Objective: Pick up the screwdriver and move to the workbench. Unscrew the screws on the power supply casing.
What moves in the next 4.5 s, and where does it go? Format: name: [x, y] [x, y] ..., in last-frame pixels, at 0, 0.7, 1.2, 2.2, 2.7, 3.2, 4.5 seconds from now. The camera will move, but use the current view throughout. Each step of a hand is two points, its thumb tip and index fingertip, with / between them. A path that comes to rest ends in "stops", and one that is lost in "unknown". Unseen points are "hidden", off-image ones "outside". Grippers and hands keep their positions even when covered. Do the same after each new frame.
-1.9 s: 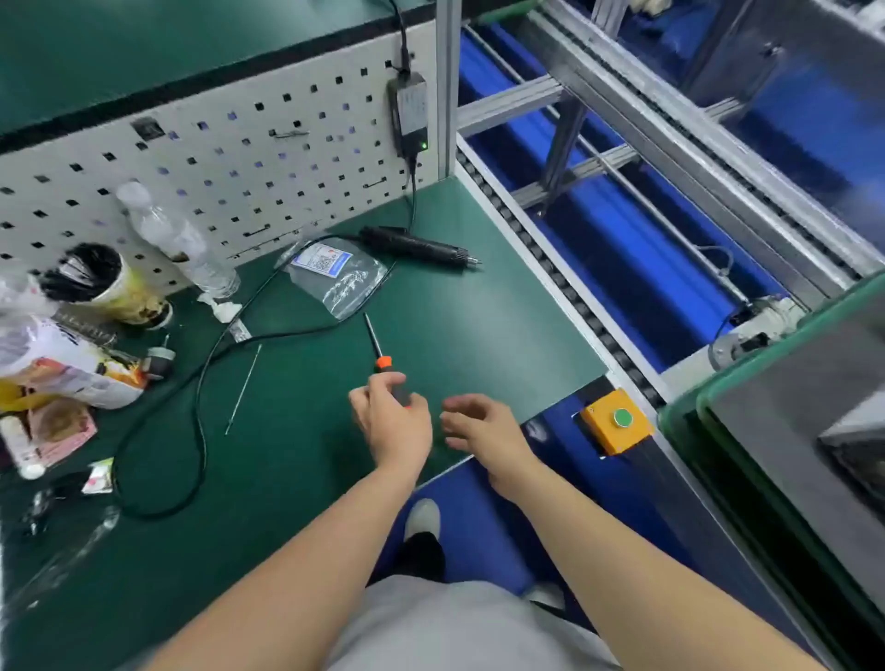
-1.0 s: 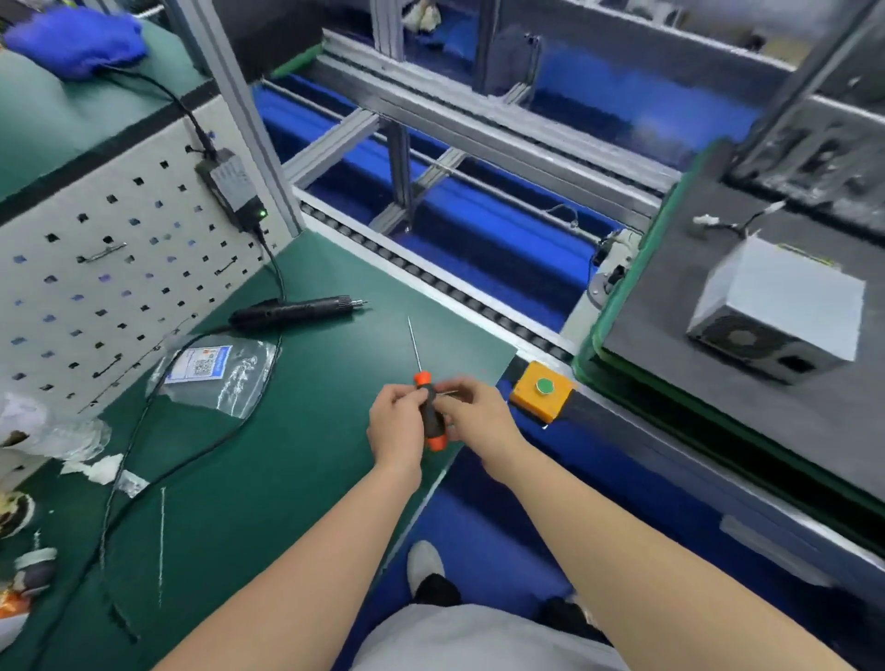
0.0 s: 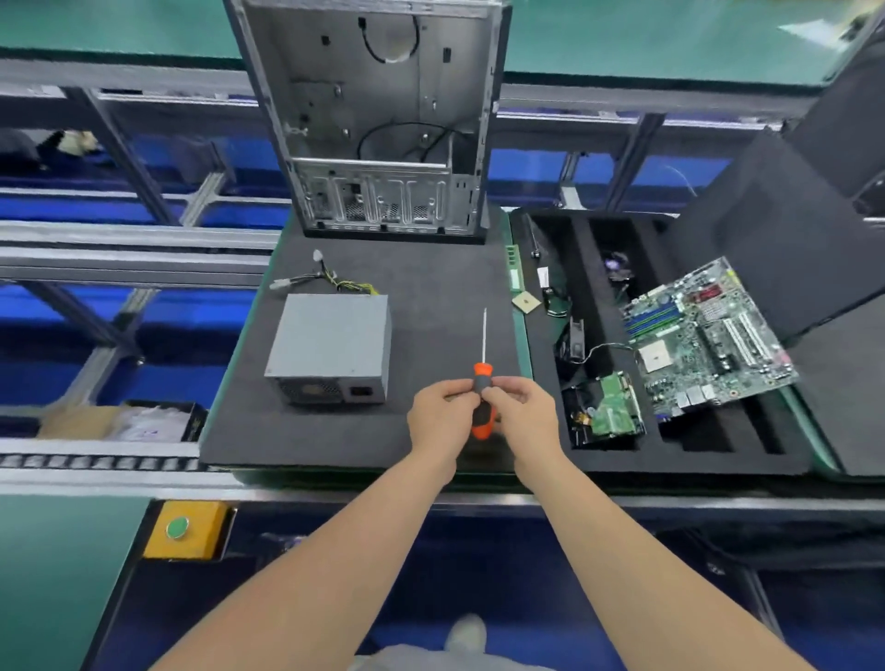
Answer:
orange and black screwdriver: [483, 372] [476, 385] [455, 381] [362, 267] [322, 233] [331, 255] [325, 304]
left hand: [474, 390]/[477, 379] [462, 412]/[468, 395] [386, 347]/[408, 341] [306, 297]/[316, 292] [300, 311]/[307, 294] [328, 308]/[339, 306] [353, 361]/[353, 358]
right hand: [485, 393]/[490, 384] [475, 396]/[486, 389] [434, 397]/[468, 397] [367, 272]/[382, 269] [326, 213]/[339, 220] [320, 216]/[349, 233] [318, 295]/[334, 274]

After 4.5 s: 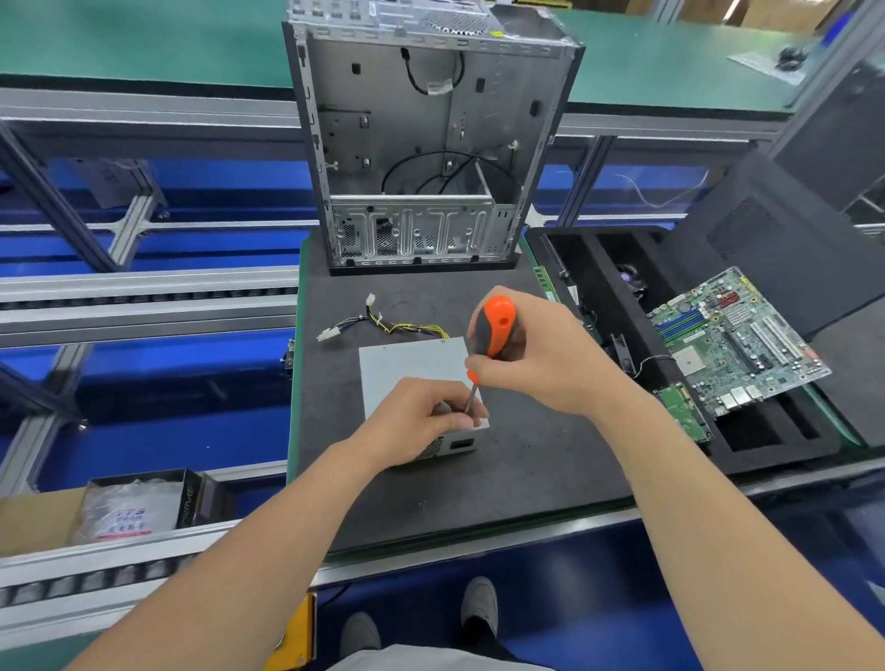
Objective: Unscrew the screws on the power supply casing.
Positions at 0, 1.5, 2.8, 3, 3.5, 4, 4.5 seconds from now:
orange and black screwdriver: [480, 371] [480, 375] [486, 375] [482, 377] [468, 369] [483, 369] [486, 351]
left hand: [468, 418]/[482, 418] [471, 427]/[465, 421] [482, 422]/[485, 397] [492, 394]/[499, 383] [496, 392]/[486, 373] [498, 383]/[495, 375] [461, 424]/[469, 402]
right hand: [471, 362]/[484, 338] [460, 326]/[491, 330] [466, 335]/[483, 330] [471, 355]/[470, 343] [437, 332]/[499, 332] [499, 365]/[476, 366] [482, 353]/[474, 337]

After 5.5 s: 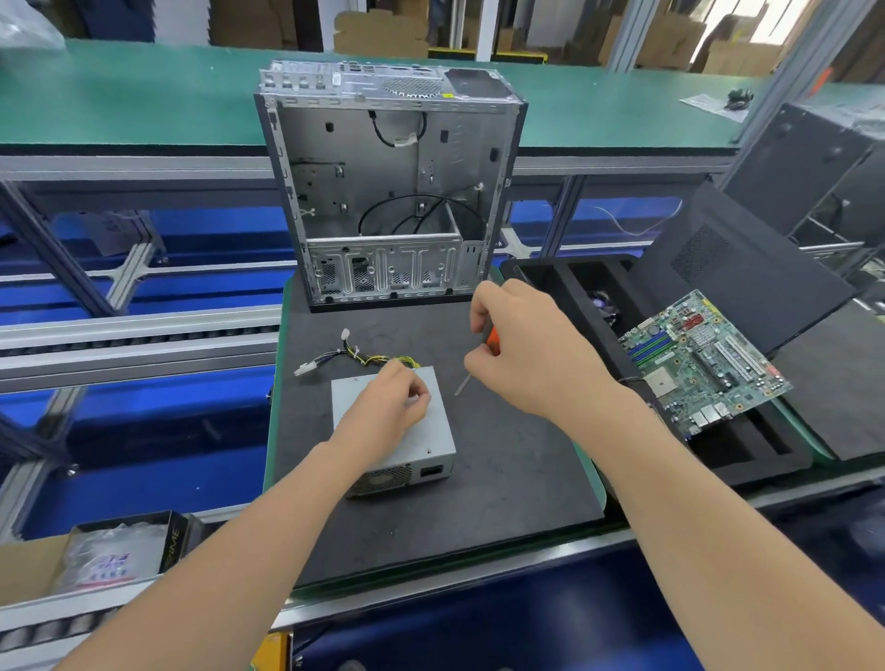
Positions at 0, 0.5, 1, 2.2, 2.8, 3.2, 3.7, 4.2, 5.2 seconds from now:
orange and black screwdriver: [489, 346] [558, 353] [517, 344] [361, 405] [337, 410] [334, 418] [316, 425] [313, 423] [317, 417]
left hand: [421, 397]/[417, 401] [430, 344]/[437, 351] [429, 337]/[435, 341] [323, 452]/[348, 448] [330, 459]/[345, 452] [347, 465]/[351, 458] [348, 465]/[340, 464] stops
right hand: [482, 347]/[480, 328] [549, 354]/[550, 339] [515, 339]/[518, 325] [355, 375]/[362, 364] [336, 397]/[322, 385] [286, 365]/[341, 359] [330, 404]/[295, 409] [324, 408]/[304, 413] [280, 364]/[315, 352]

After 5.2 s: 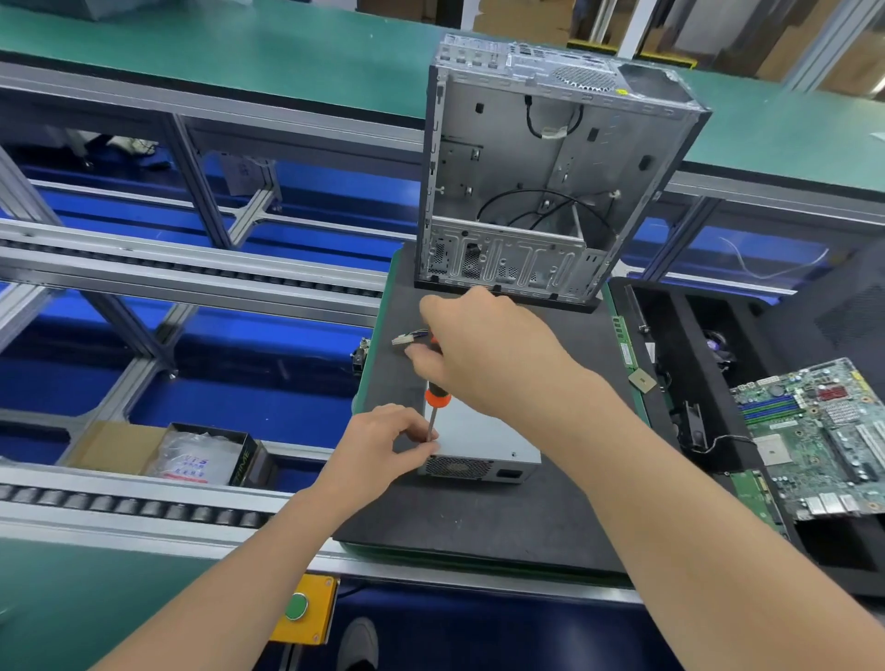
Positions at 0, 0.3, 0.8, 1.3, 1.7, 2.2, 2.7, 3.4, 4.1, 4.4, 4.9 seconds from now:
orange and black screwdriver: [438, 396] [426, 401] [427, 399] [429, 399] [438, 399] [431, 400] [433, 400] [531, 310] [606, 345] [600, 343] [548, 367]
small silver screw: [429, 440] [426, 442] [426, 444] [427, 444] [429, 442] [428, 442] [427, 442] hidden hidden [523, 354] [523, 354]
left hand: [434, 446]/[434, 441] [429, 449]/[431, 440] [432, 450]/[435, 441] [431, 451]/[434, 442] [431, 451]/[433, 441] [431, 450]/[433, 442] [432, 447]/[432, 445] [448, 354]/[447, 345] [509, 359]/[520, 347] [498, 328]/[518, 330] [479, 369]/[475, 379]
right hand: [415, 336]/[450, 332] [434, 397]/[404, 385] [436, 396]/[405, 384] [437, 397]/[410, 383] [428, 358]/[442, 355] [417, 362]/[428, 355] [421, 360]/[431, 350] [539, 298]/[541, 289] [615, 340]/[619, 336] [615, 340]/[620, 340] [547, 391]/[548, 391]

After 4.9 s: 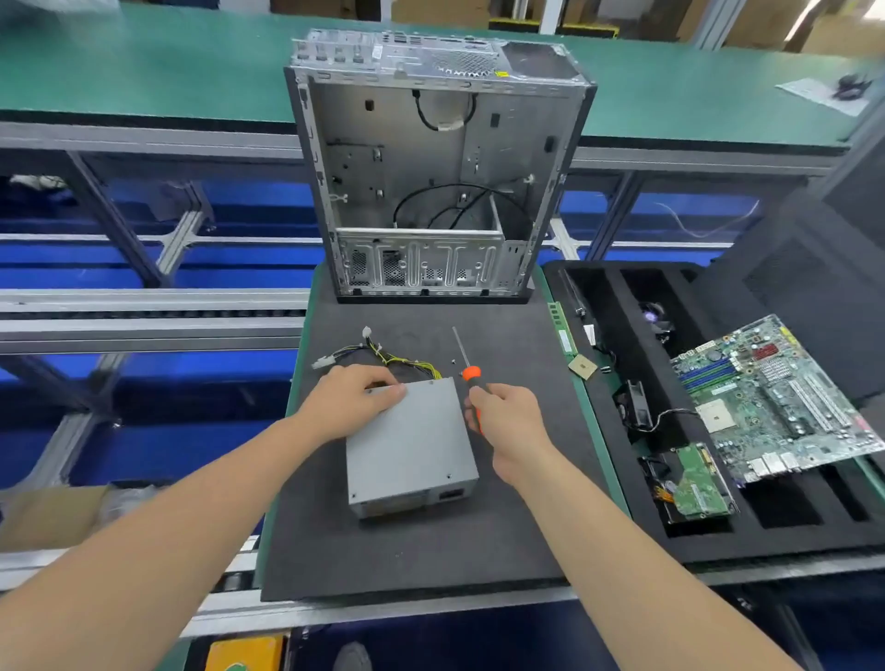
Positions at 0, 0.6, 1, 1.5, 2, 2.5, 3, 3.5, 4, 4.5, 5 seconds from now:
orange and black screwdriver: [472, 375] [477, 382] [451, 368] [428, 337] [427, 342] [426, 343] [425, 343] [411, 351] [410, 354] [417, 357] [407, 357]
grey power supply with cables: [411, 447] [446, 460] [464, 455] [464, 448] stops
left hand: [401, 387]/[400, 398] [399, 426]/[402, 420] [406, 435]/[403, 428] [375, 396]/[403, 392] [375, 398]/[408, 398] [378, 398]/[409, 398] [378, 398]/[409, 399] [416, 404]/[419, 392] [414, 401]/[423, 391] [413, 396]/[422, 397] [420, 398]/[422, 386]
right hand: [474, 400]/[474, 401] [490, 400]/[484, 384] [461, 374]/[474, 355] [422, 296]/[448, 296] [418, 302]/[446, 298] [418, 303]/[443, 298] [414, 308]/[438, 298] [407, 340]/[402, 300] [392, 331]/[398, 323] [379, 308]/[436, 304] [410, 351]/[400, 353]

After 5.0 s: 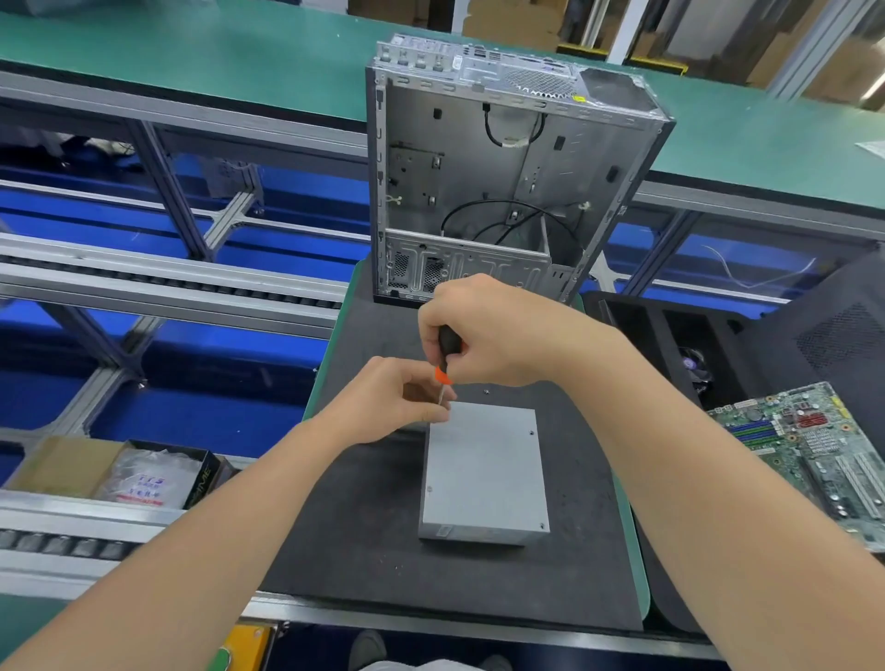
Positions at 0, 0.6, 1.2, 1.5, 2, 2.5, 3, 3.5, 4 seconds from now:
orange and black screwdriver: [444, 371] [449, 369] [445, 336] [445, 359] stops
left hand: [446, 413]/[451, 400] [473, 389]/[464, 365] [467, 381]/[456, 368] [469, 377]/[465, 361] [478, 382]/[466, 363] [469, 377]/[450, 358] [464, 384]/[464, 381] [466, 374]/[468, 360] [471, 378]/[448, 352]
right hand: [448, 365]/[437, 366] [438, 321]/[465, 330] [423, 344]/[455, 338] [445, 349]/[442, 345] [430, 323]/[454, 321] [421, 326]/[453, 311] [461, 367]/[438, 359] [456, 351]/[443, 342] [426, 323]/[452, 313]

